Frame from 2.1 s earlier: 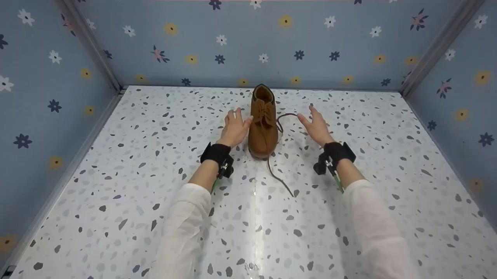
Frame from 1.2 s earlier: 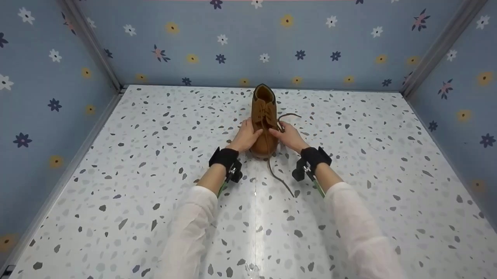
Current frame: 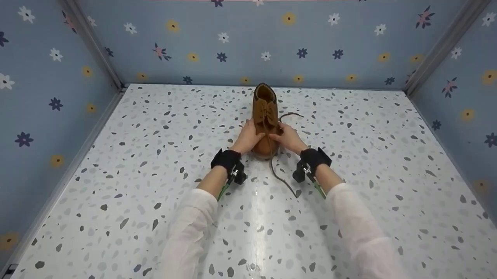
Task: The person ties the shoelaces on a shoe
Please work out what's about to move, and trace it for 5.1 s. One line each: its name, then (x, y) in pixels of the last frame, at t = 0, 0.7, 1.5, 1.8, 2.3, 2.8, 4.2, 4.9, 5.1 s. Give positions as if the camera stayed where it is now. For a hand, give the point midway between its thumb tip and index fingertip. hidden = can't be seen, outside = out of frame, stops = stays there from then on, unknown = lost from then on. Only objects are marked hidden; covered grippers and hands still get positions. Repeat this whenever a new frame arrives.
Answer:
brown suede shoe: (266, 122) (266, 126) (267, 128) (267, 130) (267, 133) (267, 135) (267, 133) (264, 136) (263, 137)
brown shoelace: (268, 118) (269, 120) (269, 123) (269, 124) (269, 126) (269, 129) (271, 128) (268, 130) (267, 131)
left hand: (253, 121) (254, 124) (255, 129) (255, 131) (255, 134) (256, 136) (256, 107) (247, 112) (245, 114)
right hand: (266, 125) (267, 128) (269, 131) (269, 133) (270, 136) (271, 138) (262, 148) (267, 151) (269, 152)

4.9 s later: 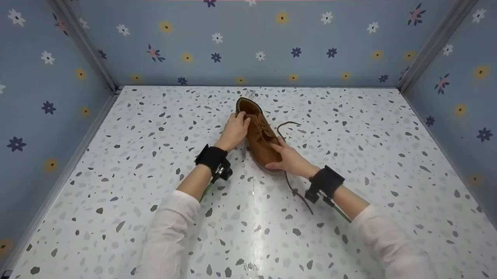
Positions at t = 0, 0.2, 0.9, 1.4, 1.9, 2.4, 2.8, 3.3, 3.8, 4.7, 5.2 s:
left hand: (242, 112) (240, 114) (233, 101) (234, 103) (229, 107) (224, 112) (223, 113) (224, 110) (218, 117) (217, 128) (227, 124)

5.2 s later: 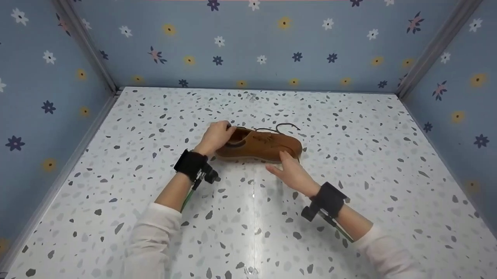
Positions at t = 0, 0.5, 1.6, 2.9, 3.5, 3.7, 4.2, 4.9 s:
brown suede shoe: (257, 145) (257, 146) (259, 149) (263, 153) (264, 153) (265, 155) (269, 156) (273, 157)
brown shoelace: (265, 134) (265, 134) (267, 134) (271, 136) (272, 137) (272, 138) stops
left hand: (228, 126) (227, 129) (237, 133) (246, 138) (252, 141) (254, 144) (258, 148) (260, 153)
right hand: (269, 154) (270, 150) (267, 141) (269, 144) (269, 144) (271, 143) (275, 143) (278, 144)

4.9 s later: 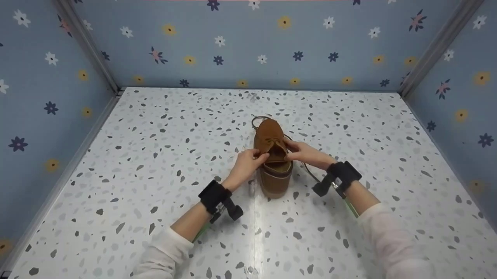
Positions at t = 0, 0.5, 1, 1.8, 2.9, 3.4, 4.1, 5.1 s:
left hand: (260, 153) (262, 153) (262, 155) (260, 155) (260, 142) (262, 136) (266, 131) (263, 134)
right hand: (278, 143) (279, 144) (279, 144) (280, 145) (286, 139) (285, 140) (285, 142) (282, 129)

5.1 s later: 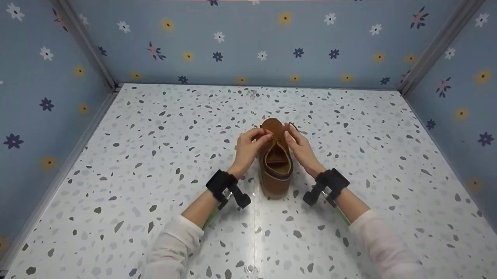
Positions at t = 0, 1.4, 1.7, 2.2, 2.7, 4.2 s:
brown shoelace: (277, 136) (280, 132) (281, 131) (281, 127) (277, 125) (275, 129)
left hand: (263, 132) (266, 129) (269, 129) (275, 129) stops
right hand: (282, 127) (283, 120) (281, 115) (273, 108) (259, 103) (266, 121)

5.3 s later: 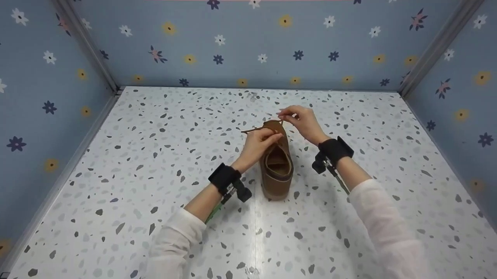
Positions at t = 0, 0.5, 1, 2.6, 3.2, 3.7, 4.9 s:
right hand: (276, 113) (288, 116) (300, 116) unknown

